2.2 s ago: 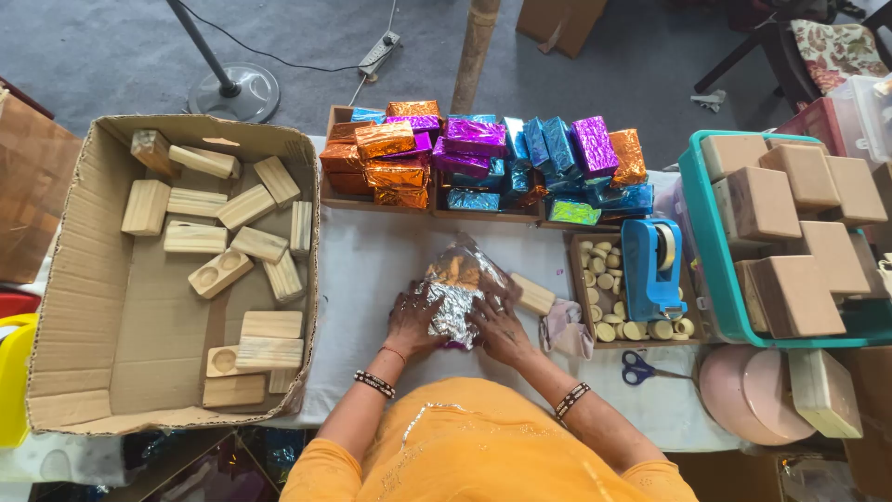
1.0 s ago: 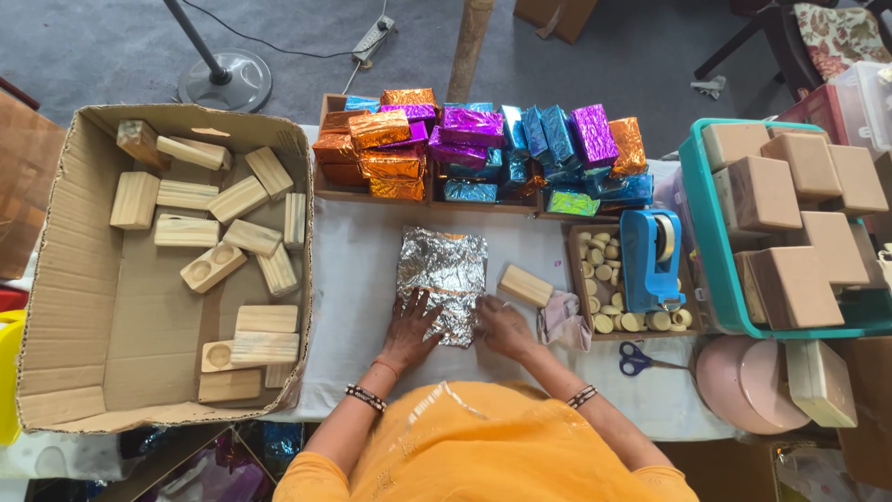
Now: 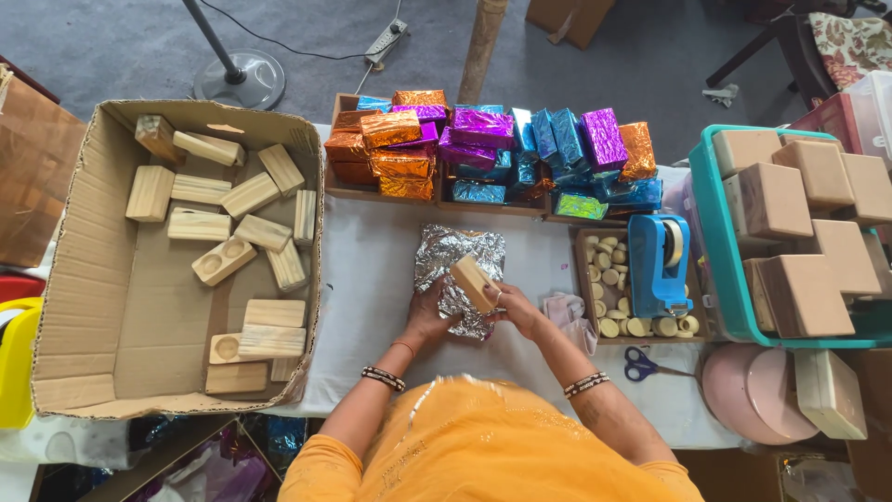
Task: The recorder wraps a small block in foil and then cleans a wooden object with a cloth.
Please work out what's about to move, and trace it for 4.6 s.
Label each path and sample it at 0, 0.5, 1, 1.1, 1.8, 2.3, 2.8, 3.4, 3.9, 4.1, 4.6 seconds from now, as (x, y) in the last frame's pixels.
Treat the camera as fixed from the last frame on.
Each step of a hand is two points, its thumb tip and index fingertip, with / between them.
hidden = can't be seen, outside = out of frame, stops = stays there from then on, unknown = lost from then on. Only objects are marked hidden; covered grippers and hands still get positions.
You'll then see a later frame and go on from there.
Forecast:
purple and silver foil sheet: (457, 279) (458, 271) (458, 271) (458, 271) (456, 261) (456, 263) (456, 256) stops
small wooden block: (475, 283) (461, 296) (458, 296) (459, 293) (455, 283) (458, 282) (456, 274) (463, 274) (469, 274) (467, 274) (460, 277)
left hand: (462, 319)/(448, 274) (453, 312)/(447, 285) (446, 316)/(442, 276) (443, 320)/(437, 274) (443, 294)/(433, 265) (450, 315)/(450, 302) (447, 283)/(445, 281) (454, 288)/(457, 283) (452, 297)/(453, 284) (450, 294)/(450, 286) (450, 293)/(450, 268)
right hand: (485, 287)/(477, 283) (469, 307)/(472, 287) (475, 307)/(464, 279) (476, 303)/(469, 278) (473, 286)/(468, 271) (465, 299)/(468, 270) (476, 289)/(468, 274) (472, 290)/(468, 274) (495, 277)/(493, 271) (509, 272)/(509, 265) (476, 290)/(460, 273)

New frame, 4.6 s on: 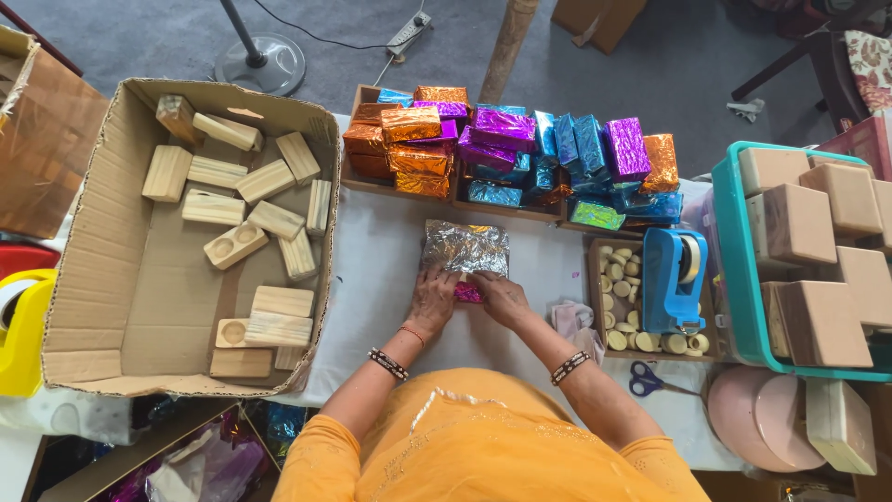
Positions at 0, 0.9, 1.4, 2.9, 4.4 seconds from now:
purple and silver foil sheet: (467, 258) (464, 256) (466, 258) (464, 259) (463, 288)
left hand: (457, 295)/(460, 270) (447, 315)/(451, 314) (446, 290)/(450, 286) (450, 304)/(461, 285) (452, 293)/(452, 277)
right hand: (484, 293)/(469, 276) (468, 300)/(471, 277) (470, 299)/(473, 277) (473, 311)/(470, 289) (484, 292)/(478, 279)

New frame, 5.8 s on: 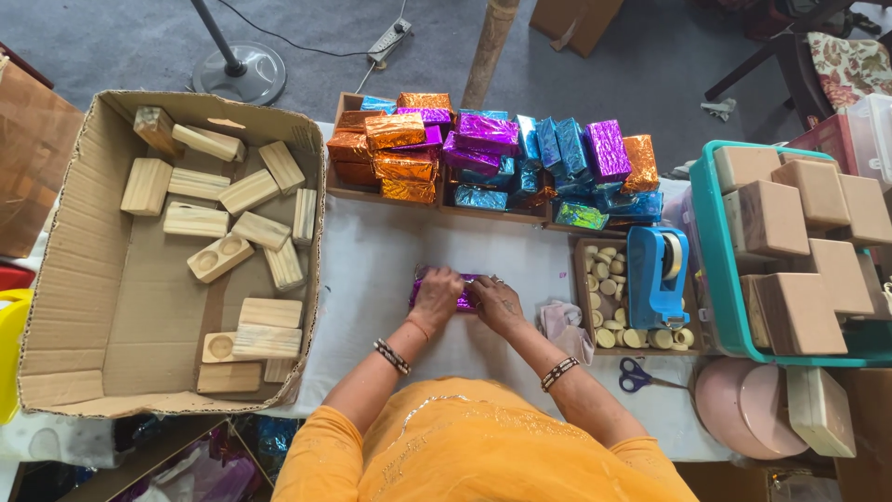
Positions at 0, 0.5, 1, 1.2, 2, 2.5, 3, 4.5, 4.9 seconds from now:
left hand: (455, 285)/(455, 284) (446, 300)/(453, 295) (449, 299)/(454, 297) (446, 293)/(452, 291) (452, 292)/(454, 285) (456, 309)/(451, 283) (453, 314)/(447, 287) stops
right hand: (476, 300)/(467, 286) (473, 275)/(466, 269) (469, 276)/(464, 277) (471, 281)/(463, 279) (471, 292)/(466, 286) (474, 296)/(466, 286) (507, 286)/(514, 278) (467, 308)/(459, 285) (475, 315)/(466, 296)

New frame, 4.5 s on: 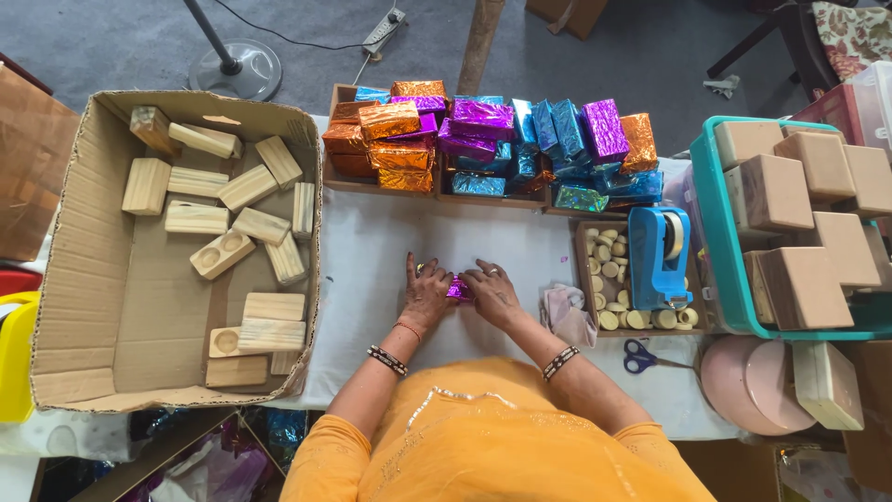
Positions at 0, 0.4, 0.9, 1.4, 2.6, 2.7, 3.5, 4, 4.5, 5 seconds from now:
right hand: (470, 296)/(461, 273) (478, 302)/(468, 283) (504, 320)/(499, 309) (694, 280)/(696, 278) (681, 297)/(679, 301) (677, 298)/(678, 300) (568, 308)/(565, 303) (471, 285)/(475, 295) (466, 290)/(473, 302) (468, 300)/(479, 310)

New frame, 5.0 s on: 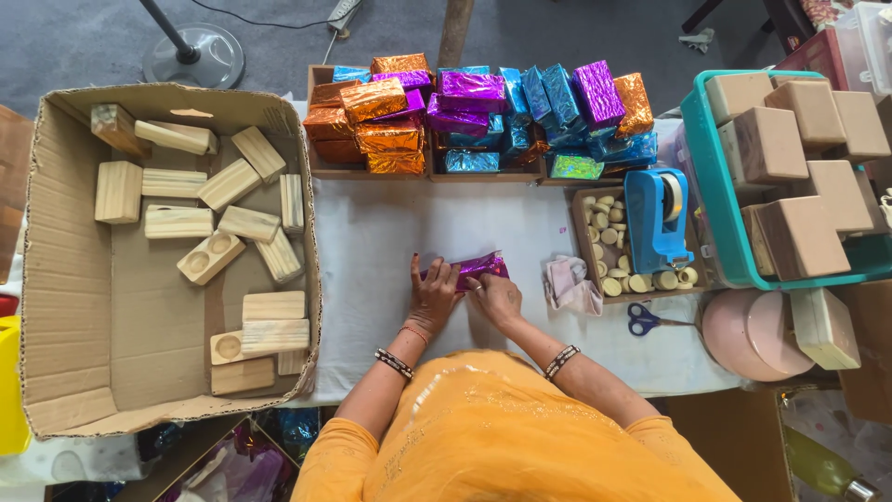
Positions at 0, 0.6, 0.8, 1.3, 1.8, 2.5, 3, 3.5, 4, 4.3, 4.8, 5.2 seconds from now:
left hand: (463, 295)/(456, 264) (458, 295)/(452, 264) (459, 295)/(453, 263) (466, 291)/(464, 253) (462, 278)/(474, 260) stops
right hand: (468, 280)/(480, 289) (492, 273)/(478, 258) (493, 275)/(484, 263) (494, 275)/(487, 267) (518, 267)/(516, 260) (672, 236)/(676, 236) (696, 239)/(697, 244) (673, 235)/(678, 240) (671, 255)/(670, 259) (667, 257)/(667, 261) (655, 278)/(655, 283) (503, 268)/(501, 268)

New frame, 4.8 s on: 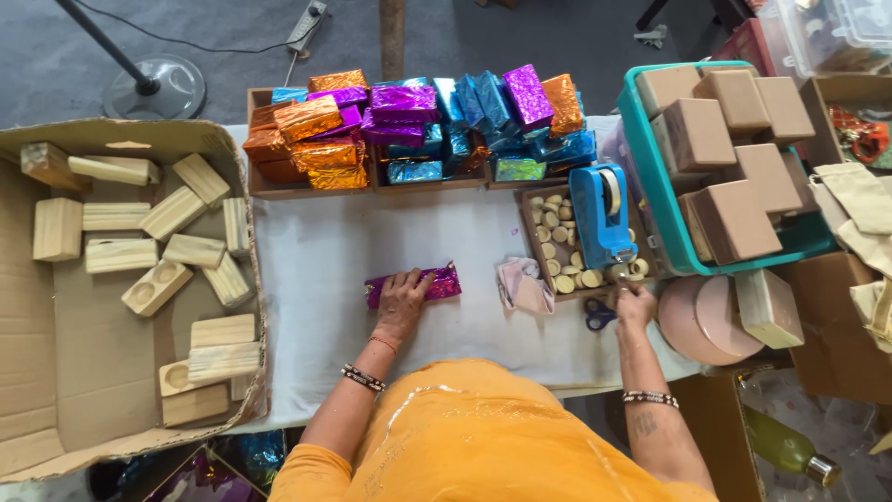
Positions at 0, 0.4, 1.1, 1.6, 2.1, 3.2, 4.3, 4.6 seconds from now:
purple and silver foil sheet: (417, 287) (417, 286) (414, 287) (412, 286) (415, 286) (424, 261) (441, 290) (410, 276)
left hand: (424, 294)/(430, 273) (421, 290)/(431, 273) (426, 292)/(422, 259) (422, 292)/(426, 272) (419, 293)/(427, 274) (424, 284)/(414, 256) (434, 301)/(430, 277) (421, 282)/(404, 270)
right hand: (615, 276)/(616, 281) (459, 277)/(458, 277) (441, 272)/(442, 277) (439, 275)/(445, 282) (442, 279)/(447, 285) (457, 293)/(456, 292) (455, 262)/(440, 285) (432, 286)/(433, 274)

